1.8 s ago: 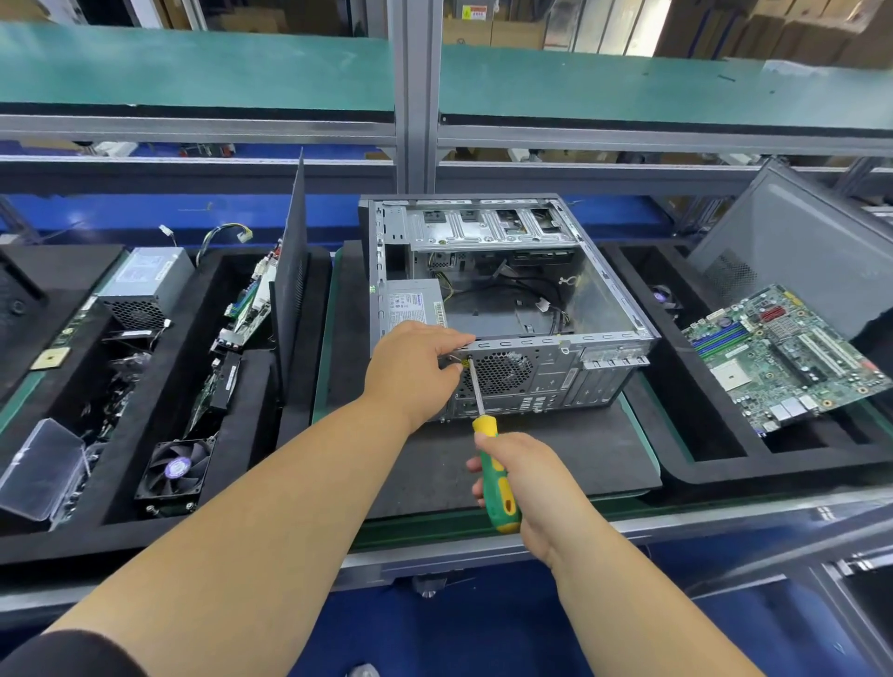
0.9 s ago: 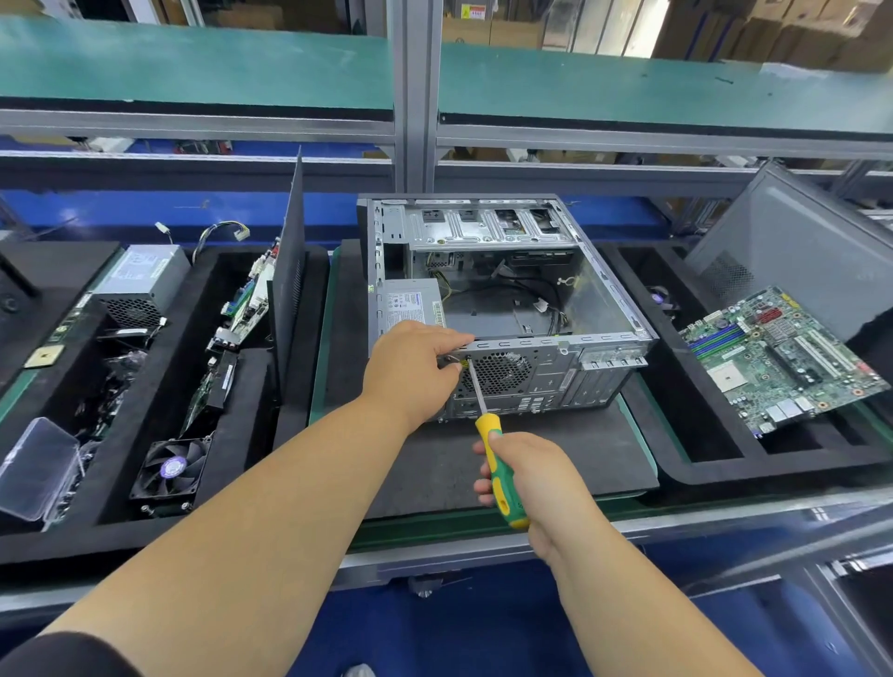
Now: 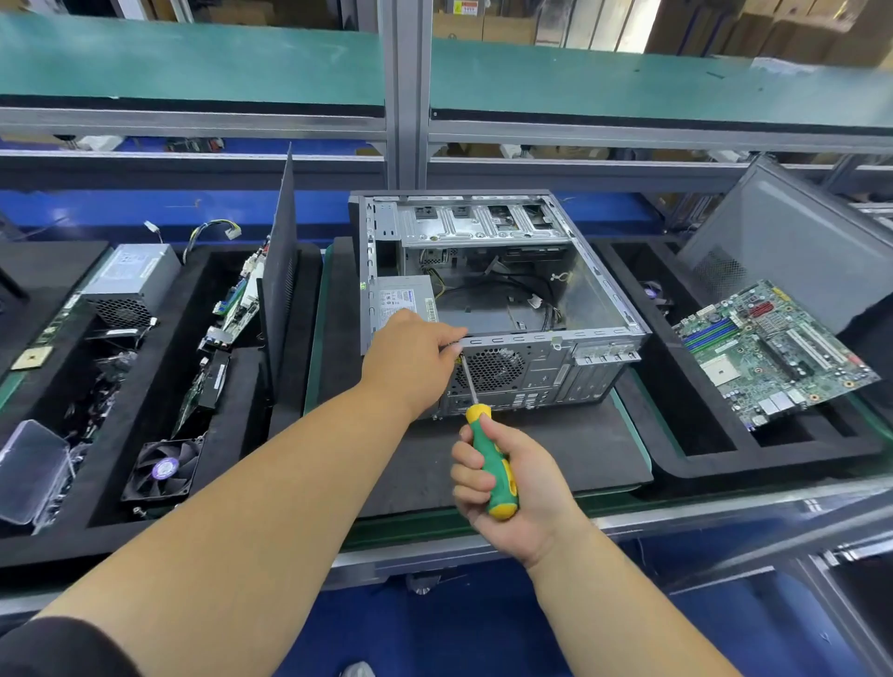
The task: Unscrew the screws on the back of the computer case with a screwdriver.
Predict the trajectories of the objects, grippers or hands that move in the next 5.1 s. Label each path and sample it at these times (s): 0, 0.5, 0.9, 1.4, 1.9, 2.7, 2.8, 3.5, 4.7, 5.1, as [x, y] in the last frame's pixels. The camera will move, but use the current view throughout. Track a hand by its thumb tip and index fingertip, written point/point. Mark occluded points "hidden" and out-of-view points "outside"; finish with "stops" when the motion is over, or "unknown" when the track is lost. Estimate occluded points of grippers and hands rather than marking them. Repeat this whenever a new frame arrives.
left hand: [455, 340]/[465, 325] [454, 339]/[464, 324] [454, 339]/[463, 324] [454, 340]/[464, 325] [454, 339]/[465, 324] [442, 341]/[462, 324] [441, 341]/[461, 324] [431, 365]/[450, 371] [465, 357]/[479, 361] [463, 357]/[473, 360]
right hand: [466, 422]/[463, 439] [492, 423]/[461, 444] [473, 429]/[455, 432] [488, 430]/[470, 440] [485, 432]/[461, 446] [458, 429]/[472, 438] [477, 421]/[464, 444] [488, 429]/[464, 438] [471, 432]/[496, 421] [475, 437]/[498, 426]

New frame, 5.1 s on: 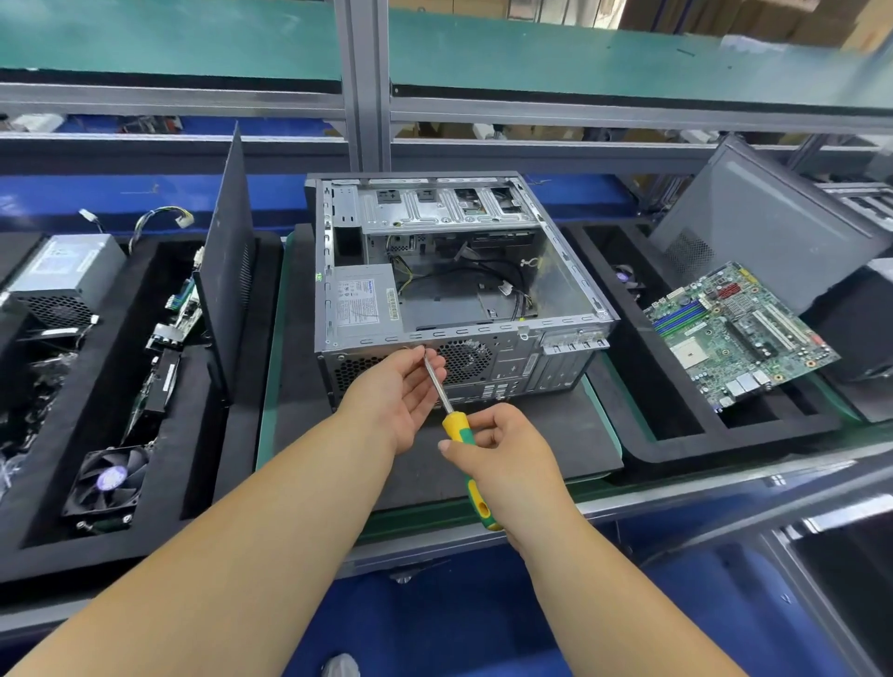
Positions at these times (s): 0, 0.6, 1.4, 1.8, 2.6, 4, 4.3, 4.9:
green and yellow screwdriver: [462, 440] [480, 460] [443, 465] [498, 478] [497, 457] [512, 457] [512, 452] [504, 459]
small black screw: [424, 350] [373, 414] [322, 447] [321, 445] hidden hidden hidden hidden
left hand: [425, 350]/[436, 353] [369, 409]/[372, 418] [318, 448]/[313, 449] [328, 444]/[320, 433] [447, 375]/[465, 330] [461, 402]/[472, 317] stops
right hand: [438, 435]/[462, 423] [466, 456]/[473, 451] [433, 462]/[435, 455] [491, 456]/[486, 464] [493, 434]/[492, 452] [506, 433]/[506, 449] [509, 428]/[504, 445] [491, 444]/[492, 458]

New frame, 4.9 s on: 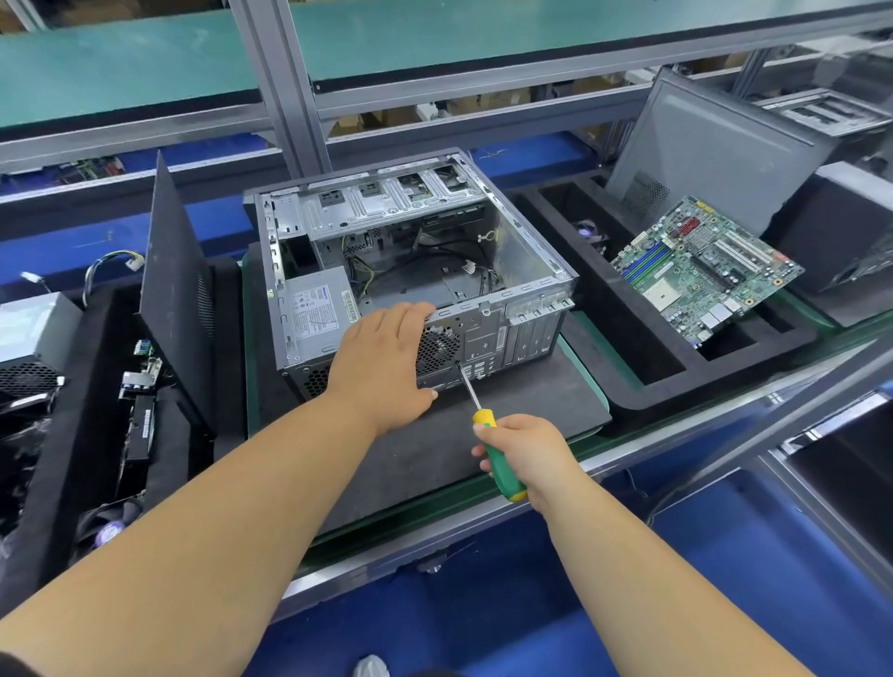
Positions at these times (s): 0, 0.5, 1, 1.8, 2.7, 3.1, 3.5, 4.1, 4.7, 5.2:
right hand: [475, 424]/[479, 437] [486, 410]/[476, 445] [488, 416]/[470, 449] [497, 411]/[484, 445] [488, 417]/[500, 439] [489, 417]/[506, 439] [488, 416]/[509, 436] [488, 419]/[511, 439] [482, 421]/[503, 432] [494, 419]/[482, 441]

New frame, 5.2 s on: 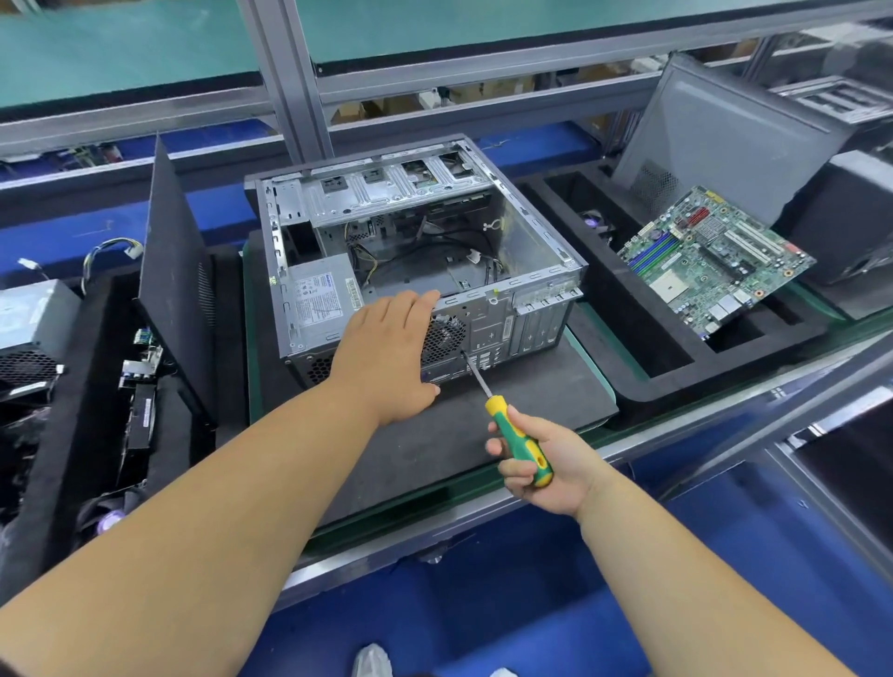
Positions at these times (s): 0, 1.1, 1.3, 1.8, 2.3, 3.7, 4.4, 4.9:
left hand: [440, 384]/[434, 286] [442, 383]/[434, 284] [442, 383]/[434, 284] [444, 382]/[434, 284] [451, 305]/[440, 289] [453, 306]/[441, 307] stops
right hand: [500, 410]/[488, 431] [501, 410]/[485, 425] [491, 403]/[477, 434] [501, 406]/[519, 407] [506, 414]/[489, 425] [500, 415]/[481, 423] [507, 412]/[491, 429] [500, 415]/[494, 421]

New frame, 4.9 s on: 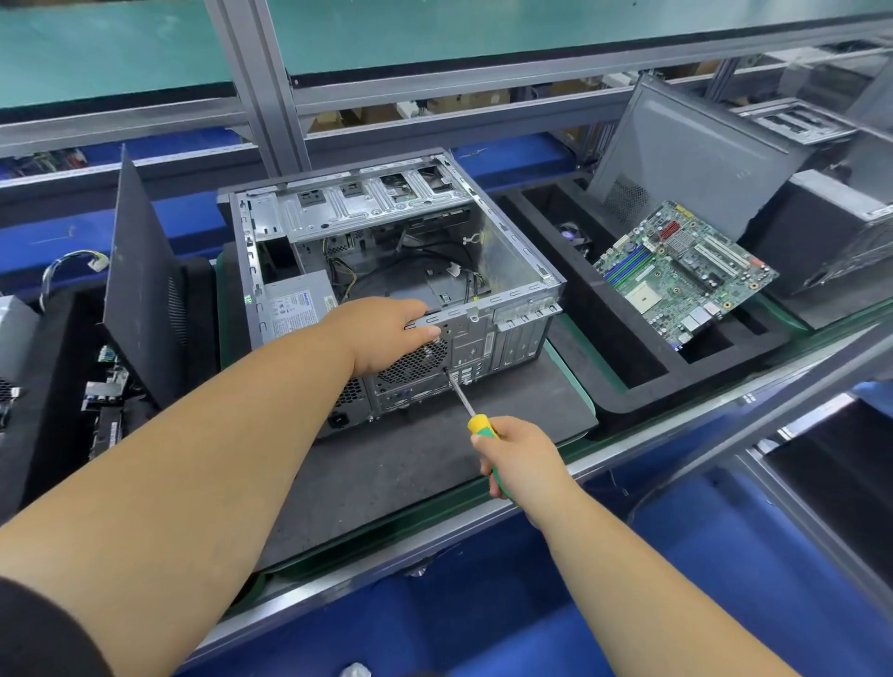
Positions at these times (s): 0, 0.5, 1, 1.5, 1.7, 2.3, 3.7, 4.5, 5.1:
left hand: [434, 324]/[419, 325] [435, 326]/[415, 330] [435, 325]/[419, 325] [436, 326]/[425, 318] [435, 325]/[426, 315] [435, 326]/[429, 314] [436, 325]/[425, 313] [435, 325]/[424, 317] [439, 354]/[440, 330]
right hand: [482, 433]/[476, 439] [484, 433]/[467, 456] [478, 435]/[483, 449] [489, 425]/[472, 452] [486, 427]/[469, 445] [487, 430]/[498, 428] [481, 442]/[491, 432] [478, 439]/[483, 440] [489, 440]/[480, 442]

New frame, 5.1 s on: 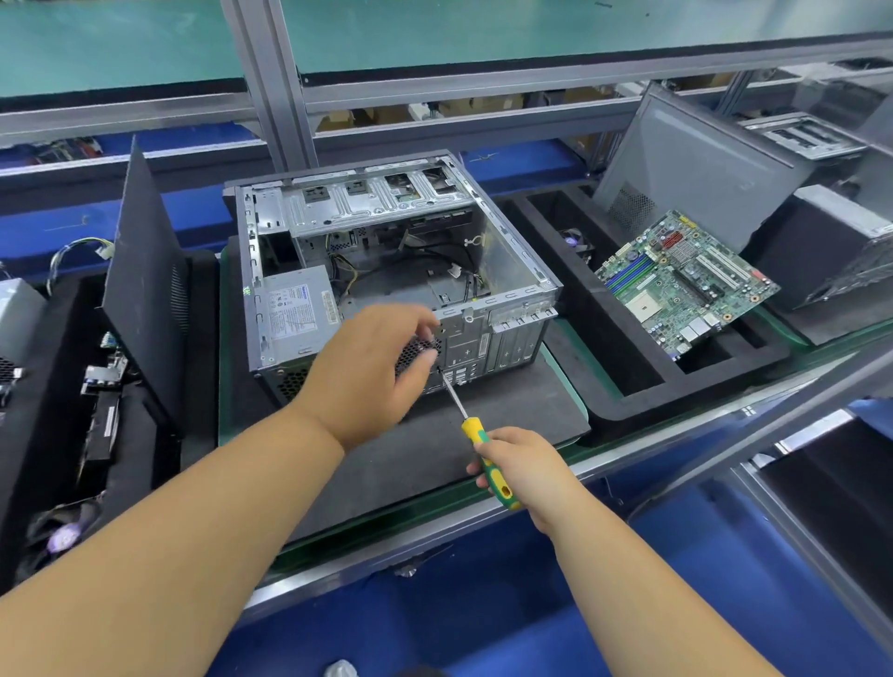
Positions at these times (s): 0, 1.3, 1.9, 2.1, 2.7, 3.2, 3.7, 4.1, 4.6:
green and yellow screwdriver: [480, 441] [481, 439] [485, 435] [482, 434] [482, 434] [485, 436] [482, 447] [405, 464] [396, 462]
small black screw: [442, 375] [442, 371] [443, 373] [444, 374] [445, 374] [447, 375] [387, 410] [340, 438] [281, 473]
left hand: [430, 352]/[433, 328] [436, 376]/[452, 376] [444, 369]/[454, 373] [443, 371]/[453, 373] [442, 369]/[454, 370] [443, 374]/[459, 371] [408, 405]/[416, 407] [286, 457]/[286, 461] [282, 470]/[278, 468]
right hand: [478, 440]/[470, 442] [483, 431]/[473, 436] [469, 444]/[484, 426] [470, 443]/[477, 432] [469, 443]/[474, 421] [476, 438]/[477, 427] [479, 458]/[474, 441] [406, 480]/[391, 460] [401, 476]/[389, 462]

